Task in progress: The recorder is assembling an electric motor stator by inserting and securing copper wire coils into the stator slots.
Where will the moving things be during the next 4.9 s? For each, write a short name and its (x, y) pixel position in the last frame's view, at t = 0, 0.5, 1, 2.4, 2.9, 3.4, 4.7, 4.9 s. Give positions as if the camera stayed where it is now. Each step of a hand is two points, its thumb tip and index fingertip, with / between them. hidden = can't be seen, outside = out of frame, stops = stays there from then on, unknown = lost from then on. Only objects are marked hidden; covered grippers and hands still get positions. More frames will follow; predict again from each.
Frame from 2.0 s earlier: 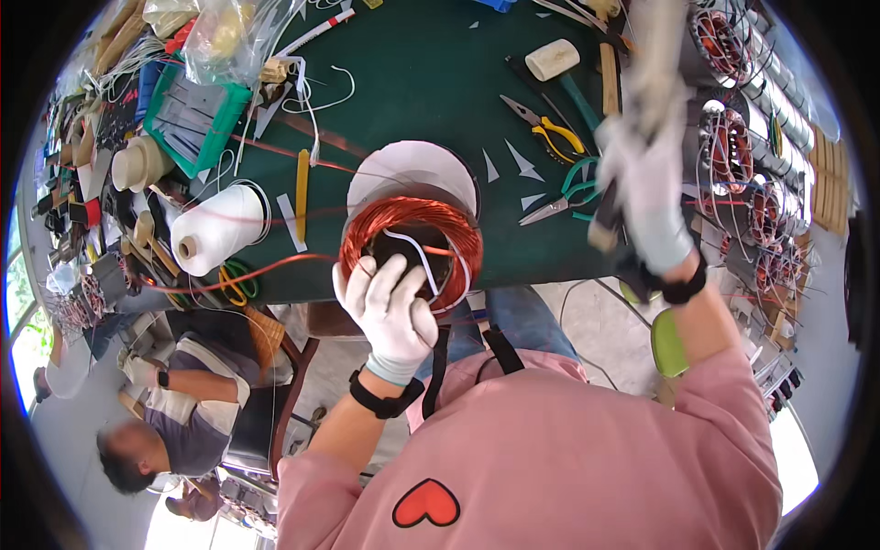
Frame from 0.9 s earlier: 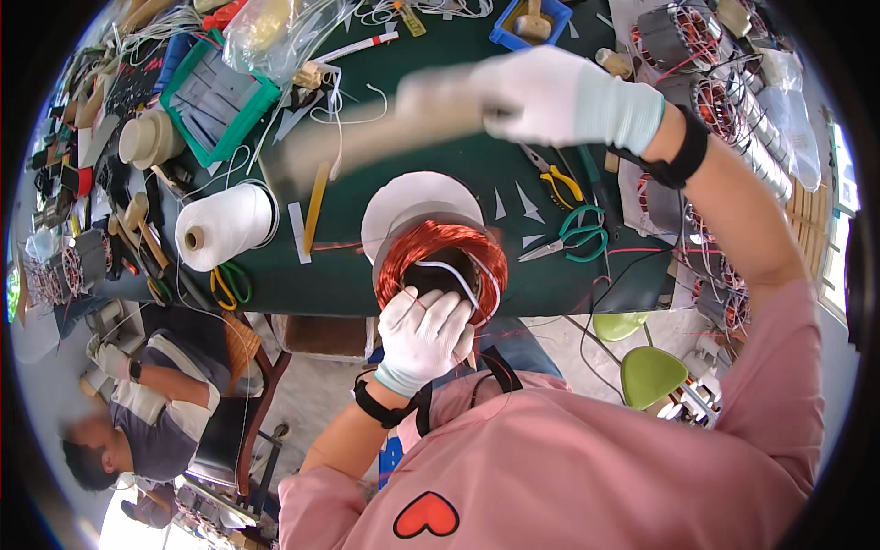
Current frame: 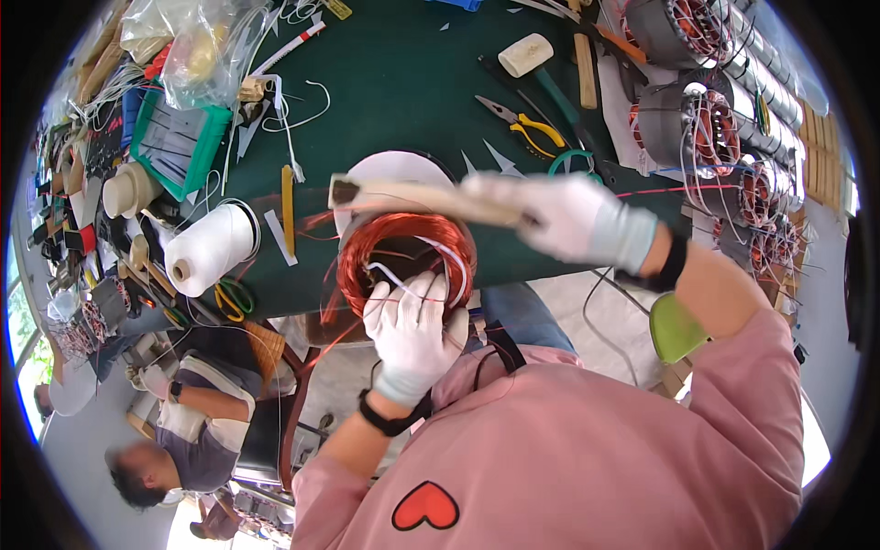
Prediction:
motor stator with copper windings: (407, 258) (410, 251) (411, 249) (415, 252) (406, 235) (403, 237) (380, 229) (383, 220)
wooden beating stick with black tape: (447, 203) (599, 80) (440, 175) (493, 183) (520, 135) (430, 172) (416, 163) (552, 93)
left hand: (446, 310)/(441, 286) (450, 314)/(443, 278) (438, 319)/(439, 298) (364, 325)/(362, 268) (432, 310)/(412, 262) (416, 311)/(401, 265) (398, 294)/(393, 268) (414, 283)/(399, 258)
right hand: (525, 220)/(473, 180) (567, 101)/(570, 68) (546, 183)/(509, 152) (542, 257)/(561, 192) (567, 208)/(568, 147) (541, 156)/(495, 128) (512, 171)/(484, 144) (531, 95)/(520, 83)

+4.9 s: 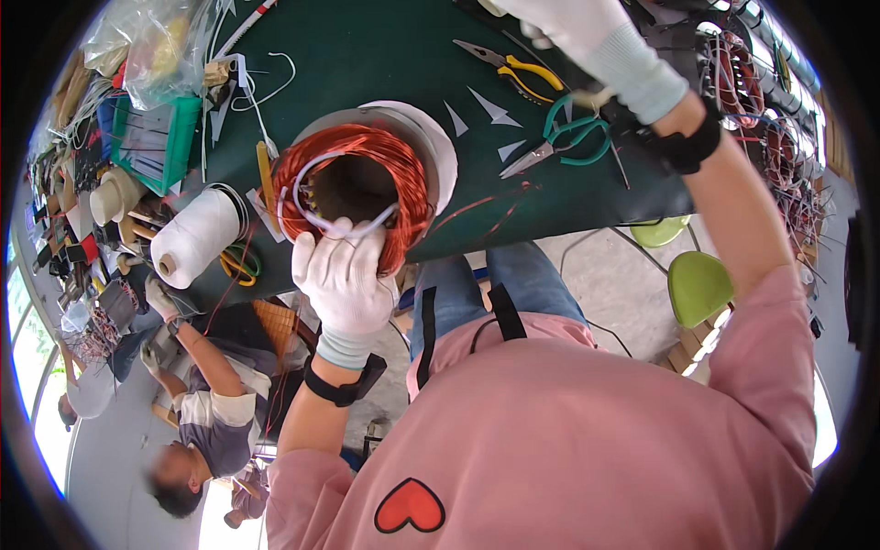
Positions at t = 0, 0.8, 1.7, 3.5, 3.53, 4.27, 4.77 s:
motor stator with copper windings: (355, 190) (339, 209) (355, 227) (344, 216) (344, 215) (346, 218) (352, 222)
wooden beating stick with black tape: (529, 27) (510, 66) (473, 114) (523, 61) (553, 66) (343, 126) (385, 29)
left hand: (395, 254)/(373, 229) (148, 383)/(135, 330) (390, 98)/(399, 115) (397, 278)/(373, 253) (401, 277)/(377, 252) (390, 289)/(372, 252) (407, 277)/(388, 242)
right hand: (503, 31)/(491, 21) (553, 155)/(556, 60) (505, 200)/(513, 104) (504, 131)/(489, 68) (511, 92)/(513, 39) (432, 71)/(357, 41) (450, 65)/(403, 45)

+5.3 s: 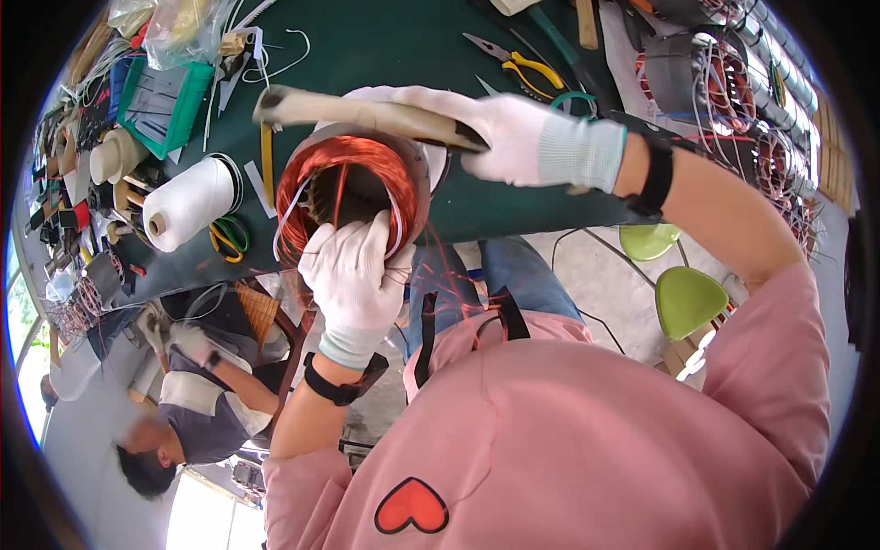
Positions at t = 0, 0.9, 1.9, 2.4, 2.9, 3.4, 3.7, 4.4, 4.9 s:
motor stator with copper windings: (352, 192) (370, 185) (351, 184) (354, 179) (355, 177) (358, 185) (363, 192) (378, 194) (378, 196)
wooden beating stick with black tape: (392, 121) (555, 160) (388, 106) (402, 56) (405, 69) (442, 151) (440, 143) (573, 97) (426, 122)
left hand: (411, 245)/(393, 205) (430, 231)/(405, 195) (428, 201)/(394, 172) (428, 205)/(398, 175) (428, 205)/(396, 173) (418, 222)/(387, 172) (431, 226)/(391, 175) (338, 171)/(348, 148) (334, 168)/(333, 160)
right hand: (475, 111)/(413, 79) (568, 192)/(533, 120) (479, 133)/(431, 73) (486, 80)/(442, 18) (518, 117)/(463, 81) (497, 221)/(486, 139) (496, 222)/(494, 147) (530, 167)/(549, 90) (504, 170)/(457, 94)

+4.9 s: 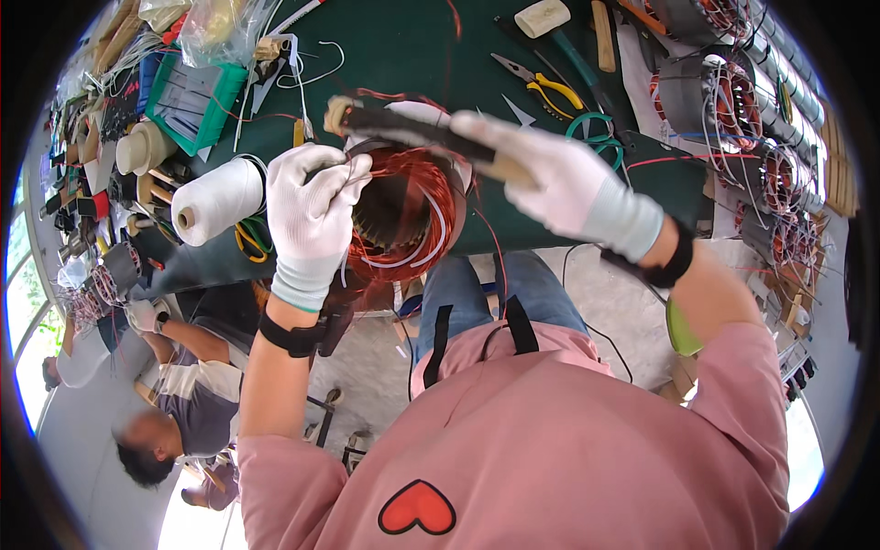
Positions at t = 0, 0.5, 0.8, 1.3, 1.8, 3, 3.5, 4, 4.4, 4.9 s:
wooden beating stick with black tape: (440, 140) (435, 31) (472, 25) (436, 157) (492, 106) (406, 88) (593, 68) (445, 39) (535, 33) (452, 153)
left hand: (354, 182)/(354, 175) (338, 184)/(343, 173) (339, 189)/(335, 184) (337, 189)/(339, 173) (349, 178)/(335, 178) (348, 205)/(337, 203) (417, 193)/(431, 149) (360, 228)/(356, 225) (349, 226)/(353, 218) (359, 236)/(364, 225)
right hand: (512, 184)/(468, 114) (487, 95)/(438, 40) (479, 70)/(431, 23) (515, 190)/(475, 120) (534, 199)/(505, 141) (481, 89)/(394, 89) (576, 61)/(580, 31) (476, 100)/(461, 51) (513, 76)/(504, 42) (522, 213)/(492, 131)

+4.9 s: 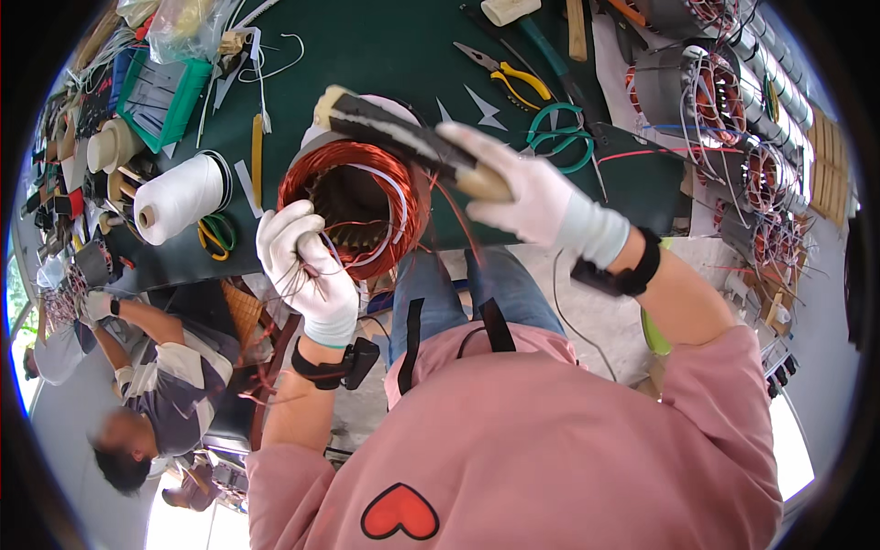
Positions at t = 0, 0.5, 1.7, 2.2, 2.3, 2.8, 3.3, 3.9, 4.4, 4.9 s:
motor stator with copper windings: (353, 203) (368, 187) (371, 170) stops
wooden beating stick with black tape: (419, 146) (417, 54) (359, 69) (366, 147) (371, 197) (384, 317) (387, 62) (527, 12) stops
blue stool with patterned cushion: (373, 429) (373, 429) (373, 429) (373, 429) (373, 429) (373, 429) (373, 429) (373, 429) (373, 429) (371, 376)
left hand: (307, 231)/(315, 219) (339, 226)/(349, 215) (313, 325)/(337, 324) (347, 341)/(368, 339) (354, 341)/(373, 336) (371, 343)/(379, 338) (389, 367)/(386, 348) (437, 357)/(438, 352) (435, 366)/(433, 370) (419, 350)/(418, 347)
right hand: (481, 208)/(451, 121) (475, 116)/(421, 45) (410, 57)/(287, 57) (469, 231)/(385, 187) (461, 245)/(389, 225) (466, 307)/(405, 322) (475, 154)/(402, 97) (547, 319)/(548, 316) (565, 329)/(567, 319) (586, 296)/(594, 299)

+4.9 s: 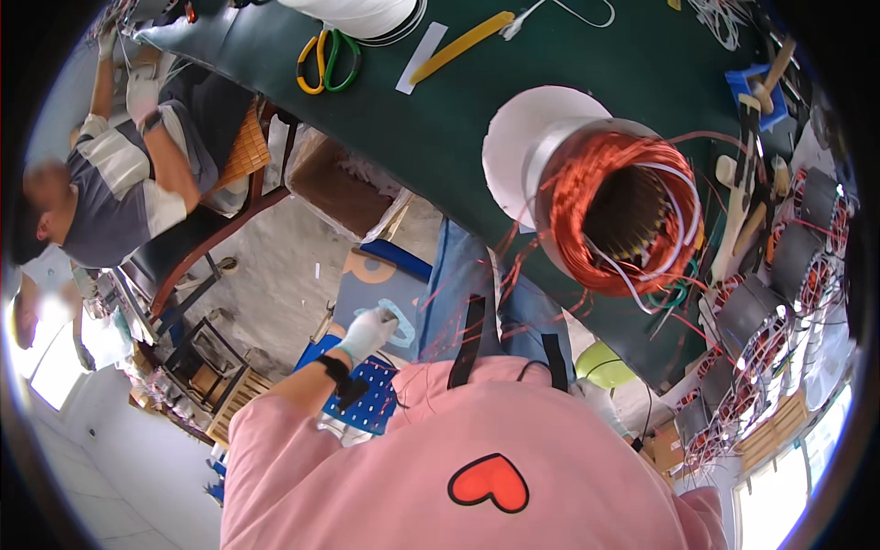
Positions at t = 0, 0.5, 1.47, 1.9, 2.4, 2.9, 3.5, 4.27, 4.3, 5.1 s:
motor stator with copper windings: (616, 209) (616, 209) (616, 209) (616, 209) (616, 209) (616, 209) (617, 130) (572, 142) (572, 144) (606, 168)
blue stool with patterned cushion: (364, 337) (391, 313) hidden hidden hidden hidden hidden hidden hidden hidden
left hand: (398, 324)/(395, 318) (393, 253)/(401, 241) (422, 203)/(429, 198) (488, 213)/(431, 157) (684, 277)/(681, 255) unknown
right hand: (573, 388)/(574, 393) (579, 325)/(587, 298) (598, 289)/(602, 276) (567, 325)/(572, 321) (554, 352)/(557, 346) (585, 334)/(599, 322) (678, 158)/(662, 139) (651, 189)/(641, 155) (650, 194)/(641, 161) (670, 292)/(692, 278)

